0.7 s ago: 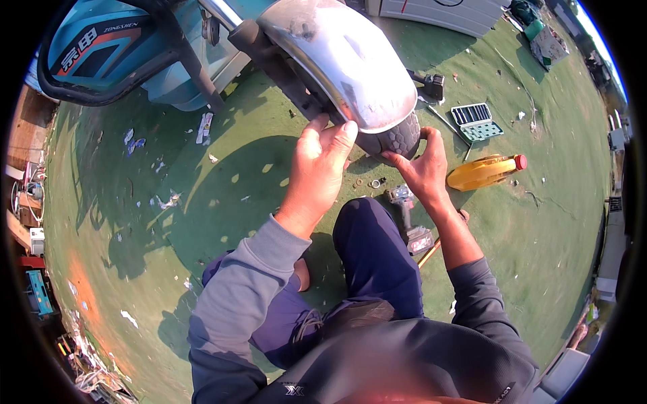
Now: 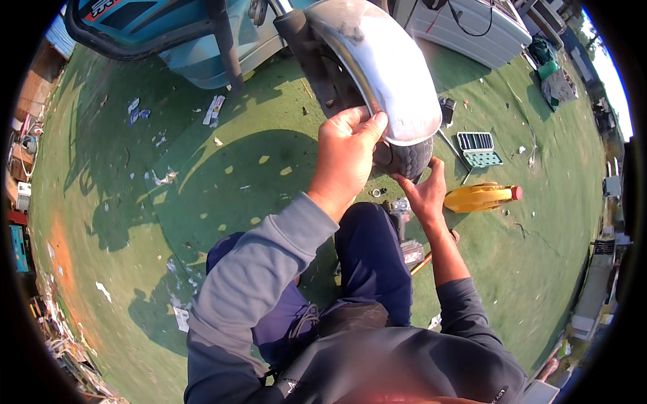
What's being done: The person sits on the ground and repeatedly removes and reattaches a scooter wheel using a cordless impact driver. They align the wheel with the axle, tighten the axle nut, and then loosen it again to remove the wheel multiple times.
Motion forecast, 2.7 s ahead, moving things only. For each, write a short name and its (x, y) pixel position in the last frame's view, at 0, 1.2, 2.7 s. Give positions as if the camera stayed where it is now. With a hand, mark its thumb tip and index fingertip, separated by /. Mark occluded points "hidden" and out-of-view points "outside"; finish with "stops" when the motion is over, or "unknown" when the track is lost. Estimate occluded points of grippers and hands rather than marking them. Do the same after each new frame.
scooter wheel with tire: (404, 155) (333, 111) (327, 108)
front fork with chrome fender: (376, 66) (290, 44) (228, 39)
left hand: (383, 114)/(388, 114) (296, 113)/(238, 73) (219, 66)/(225, 67)
right hand: (397, 174)/(428, 160) (332, 217)/(350, 210) (334, 196)/(351, 178)

